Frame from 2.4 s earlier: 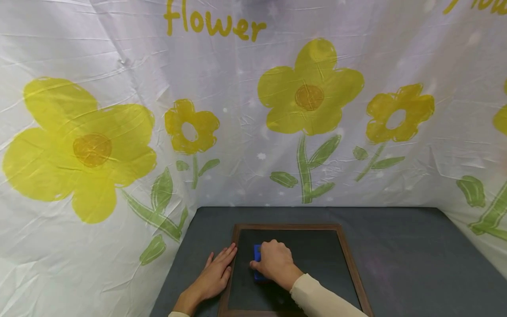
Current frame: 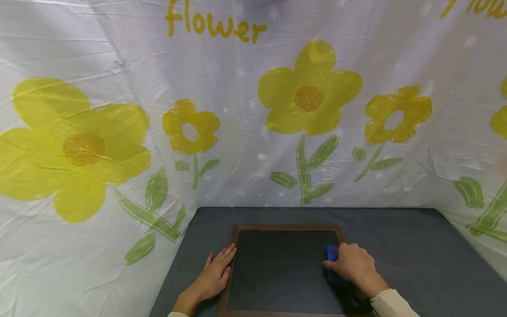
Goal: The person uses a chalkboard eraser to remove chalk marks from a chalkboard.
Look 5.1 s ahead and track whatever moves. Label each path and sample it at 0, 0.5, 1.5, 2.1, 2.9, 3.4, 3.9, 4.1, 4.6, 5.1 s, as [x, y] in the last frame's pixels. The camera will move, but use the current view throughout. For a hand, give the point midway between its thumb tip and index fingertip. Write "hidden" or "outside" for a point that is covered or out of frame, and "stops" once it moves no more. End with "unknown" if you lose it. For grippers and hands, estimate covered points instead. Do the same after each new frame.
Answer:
blue chalkboard eraser: [332, 263] [332, 264] [307, 262] [281, 262] [259, 262] [258, 263] [258, 263] [261, 263] [275, 263] [291, 263]
right hand: [326, 262] [327, 262] [301, 258] [275, 258] [253, 258] [251, 258] [253, 258] [255, 259] [269, 259] [286, 259]

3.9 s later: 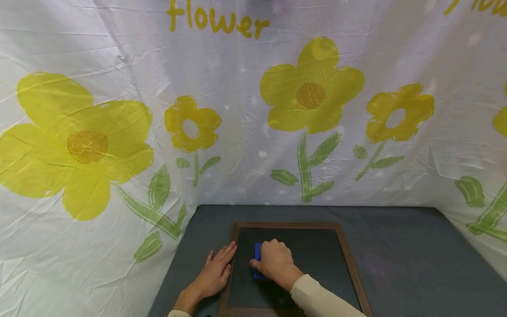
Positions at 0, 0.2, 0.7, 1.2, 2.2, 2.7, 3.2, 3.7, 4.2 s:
blue chalkboard eraser: [259, 261] [261, 261] [276, 261] [291, 261] [318, 262] [326, 263] [331, 264] [330, 264] [315, 261]
right hand: [253, 256] [255, 256] [270, 256] [286, 257] [312, 259] [320, 262] [326, 263] [324, 264] [308, 258]

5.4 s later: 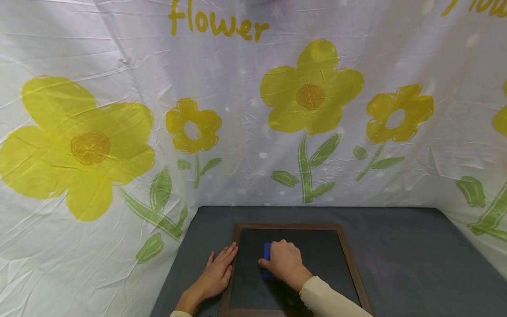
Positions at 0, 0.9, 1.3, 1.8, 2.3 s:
blue chalkboard eraser: [268, 261] [250, 257] [250, 265] [264, 271] [315, 229]
right hand: [262, 257] [247, 263] [247, 267] [262, 270] [304, 228]

